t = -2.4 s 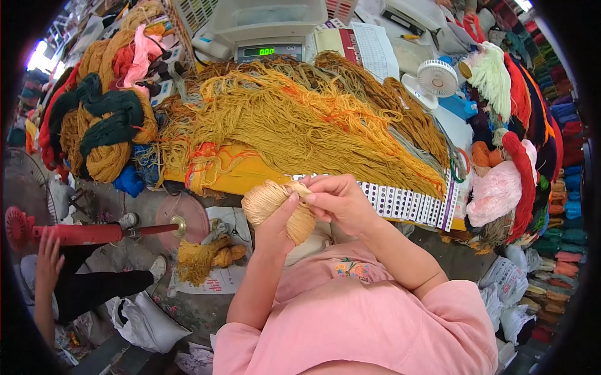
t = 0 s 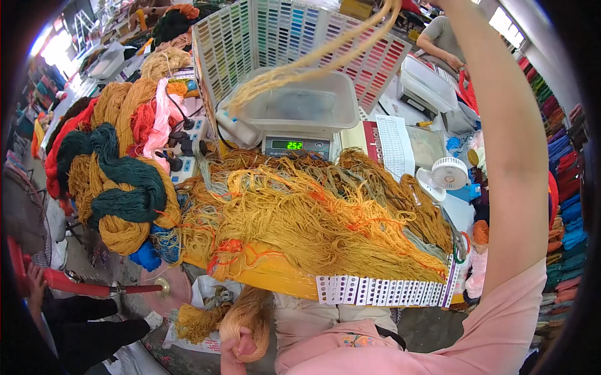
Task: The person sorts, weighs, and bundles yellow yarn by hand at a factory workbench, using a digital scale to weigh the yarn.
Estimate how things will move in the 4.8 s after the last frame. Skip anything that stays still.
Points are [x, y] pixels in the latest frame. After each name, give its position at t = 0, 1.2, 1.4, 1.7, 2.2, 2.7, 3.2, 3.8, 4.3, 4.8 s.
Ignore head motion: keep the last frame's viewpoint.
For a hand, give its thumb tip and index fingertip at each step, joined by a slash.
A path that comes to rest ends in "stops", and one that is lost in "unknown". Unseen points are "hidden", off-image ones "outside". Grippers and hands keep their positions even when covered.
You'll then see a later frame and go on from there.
large pale golden yarn skein: hidden [295, 306] [296, 309] [268, 324] [253, 336] [271, 333] [319, 340] [302, 341] [262, 336] [297, 286]
small pale golden yarn bundle: hidden [317, 126] [317, 126] [317, 126] [307, 120] [322, 307] [376, 339] [396, 324] [472, 280] [411, 276]

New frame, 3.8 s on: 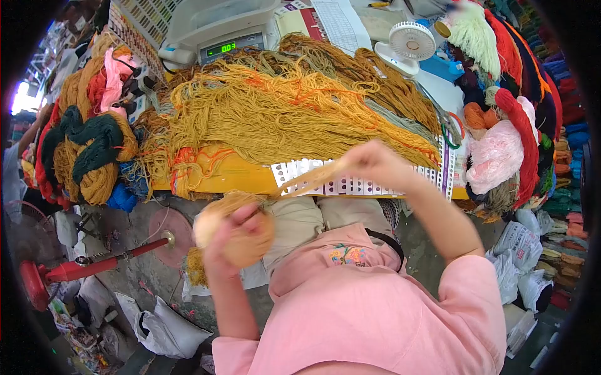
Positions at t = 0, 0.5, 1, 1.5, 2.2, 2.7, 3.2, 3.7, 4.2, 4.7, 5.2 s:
large pale golden yarn skein: [233, 231] [211, 238] [251, 180] [250, 181] [236, 187] [258, 180] [250, 183] [181, 199] [232, 181] [163, 194] [141, 290]
small pale golden yarn bundle: [310, 178] [445, 117] [372, 141] [366, 142] [361, 142] [369, 143] [351, 144] [212, 175] [191, 172] [215, 167] [195, 160]
white card with punched holes: [281, 178] [281, 178] [283, 182] [279, 176] [279, 179] [284, 188] [284, 190] [284, 190] [286, 185] [279, 177] [275, 178]
left hand: [217, 227]/[226, 211] [194, 218]/[199, 216] [277, 174]/[279, 180] [275, 177]/[279, 184] [247, 175]/[251, 176] [282, 181]/[286, 180] [265, 176]/[269, 177] [151, 179]/[153, 176] [260, 178]/[260, 182] [133, 173]/[137, 167] [107, 344]/[92, 313]
right hand: [351, 170]/[347, 171] [401, 98]/[389, 99] [289, 173]/[288, 169] [281, 188]/[281, 175] [279, 183]/[282, 171] [280, 177]/[282, 182] [275, 175]/[273, 173] [278, 178]/[273, 174] [281, 168]/[278, 166] [274, 181]/[274, 162] [246, 209]/[232, 192]

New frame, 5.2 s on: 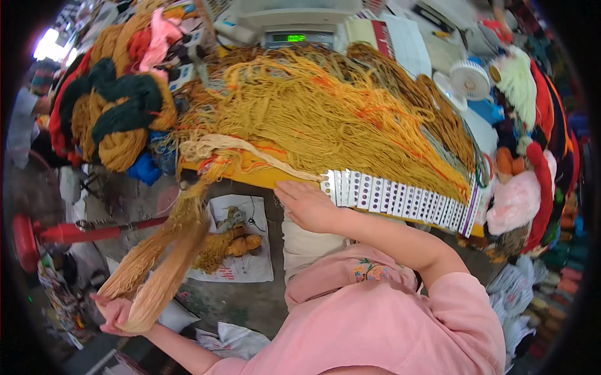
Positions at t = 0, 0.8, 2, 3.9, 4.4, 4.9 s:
large pale golden yarn skein: [155, 277] [218, 248] [314, 212] [235, 252] [229, 236] [260, 182]
small pale golden yarn bundle: [246, 148] [218, 128] [240, 145] stops
small pale golden yarn bundle: hidden hidden [358, 203] outside outside [298, 5]
left hand: [106, 331]/[93, 294] [229, 238]/[235, 237] [320, 201]/[330, 195] [201, 264]/[205, 261] [217, 257]/[227, 263] [274, 168]/[288, 154]
right hand: [291, 210]/[280, 190] [269, 178]/[267, 160] [362, 201]/[351, 200] outside [323, 27]/[323, 21] [318, 161]/[316, 160]

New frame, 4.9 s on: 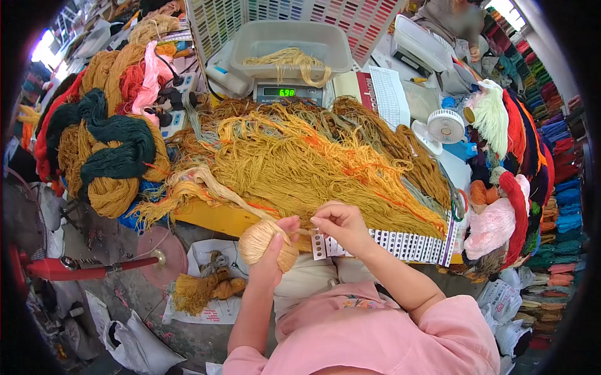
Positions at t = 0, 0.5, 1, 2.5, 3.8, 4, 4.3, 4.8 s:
large pale golden yarn skein: [265, 245] [276, 249] [278, 247] [277, 287] [299, 237] [300, 237] [294, 237] [295, 249]
small pale golden yarn bundle: [294, 61] [294, 61] [294, 61] [376, 262] [404, 203] [405, 203] [406, 206] [408, 208]
white card with punched holes: [318, 246] [318, 246] [318, 246] [318, 246] [332, 236] [336, 235] [332, 242] [332, 245]
left hand: [278, 233]/[289, 218] [299, 239]/[304, 224] [292, 236]/[308, 224] [280, 305]/[278, 310] [323, 233]/[327, 238] [324, 235]/[327, 240] [309, 232]/[310, 235] [304, 242]/[308, 234]
right hand: [316, 223]/[313, 222] [310, 239]/[302, 241] [310, 236]/[303, 236] [451, 215]/[445, 222] [330, 249]/[333, 232] [334, 246]/[332, 235] [335, 246]/[335, 234] [339, 241]/[338, 229]

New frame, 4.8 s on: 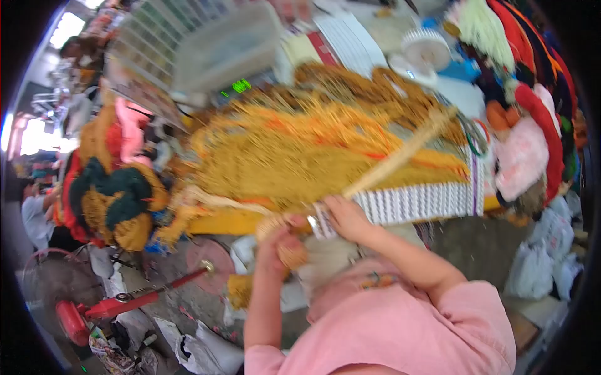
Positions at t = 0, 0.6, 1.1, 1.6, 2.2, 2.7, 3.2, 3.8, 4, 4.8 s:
large pale golden yarn skein: [279, 237] [287, 225] [291, 229] [277, 236] [271, 223] [231, 248] [290, 263] [314, 259] [308, 257] [245, 290]
small pale golden yarn bundle: [394, 161] [386, 162] [382, 164] [357, 177] [312, 210] [267, 228] [294, 222] stops
small pale golden yarn bundle: hidden hidden hidden hidden hidden hidden hidden [338, 243] [332, 237] [334, 123]
left hand: [285, 228]/[291, 218] [305, 216]/[310, 215] [312, 220]/[320, 218] [275, 215]/[279, 217] [305, 215]/[305, 213] [220, 232]/[223, 228] [284, 253]/[300, 236] [326, 251]/[333, 235] [326, 249]/[330, 233] [211, 331]/[209, 328]
right hand: [332, 216]/[327, 203] [327, 216]/[320, 214] [319, 221]/[316, 216] [323, 210]/[322, 209] [322, 209]/[317, 206] [319, 219]/[316, 200] [334, 232]/[333, 224] [346, 246]/[341, 249] [339, 250]/[334, 252] outside

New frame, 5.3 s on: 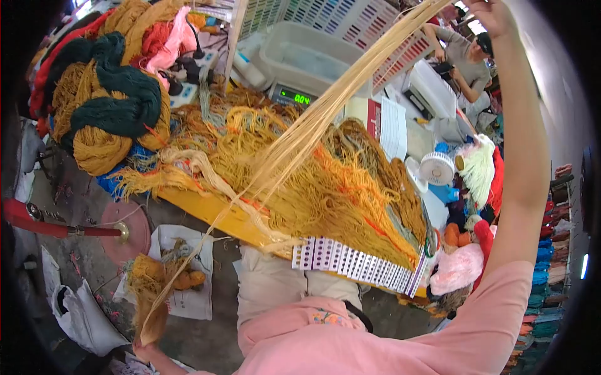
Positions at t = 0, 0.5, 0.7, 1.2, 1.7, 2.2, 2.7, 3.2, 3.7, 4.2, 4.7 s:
large pale golden yarn skein: [150, 305] [186, 315] [185, 298] [207, 290] [215, 307] [241, 286] [246, 287] [269, 289] [286, 281] [285, 270] [280, 260]
small pale golden yarn bundle: [280, 246] [280, 246] [280, 246] [280, 246] [243, 225] [248, 161] stops
small pale golden yarn bundle: [338, 94] [347, 41] [327, 61] [331, 85] stops
left hand: [130, 340]/[134, 331] [141, 324]/[146, 329] [161, 312]/[163, 311] [191, 289]/[194, 289] [202, 318]/[207, 315] [259, 302]/[255, 308] [259, 296]/[261, 295] [278, 288]/[288, 265] [285, 273]/[306, 255] [305, 270]/[315, 261] [293, 251]/[309, 240]
right hand: outside outside [358, 57]/[356, 58] [283, 295]/[273, 270] [200, 230]/[198, 213] [337, 341]/[335, 331] outside [352, 290]/[351, 283] [325, 271]/[319, 272] [326, 279]/[319, 275] [320, 249]/[314, 250]

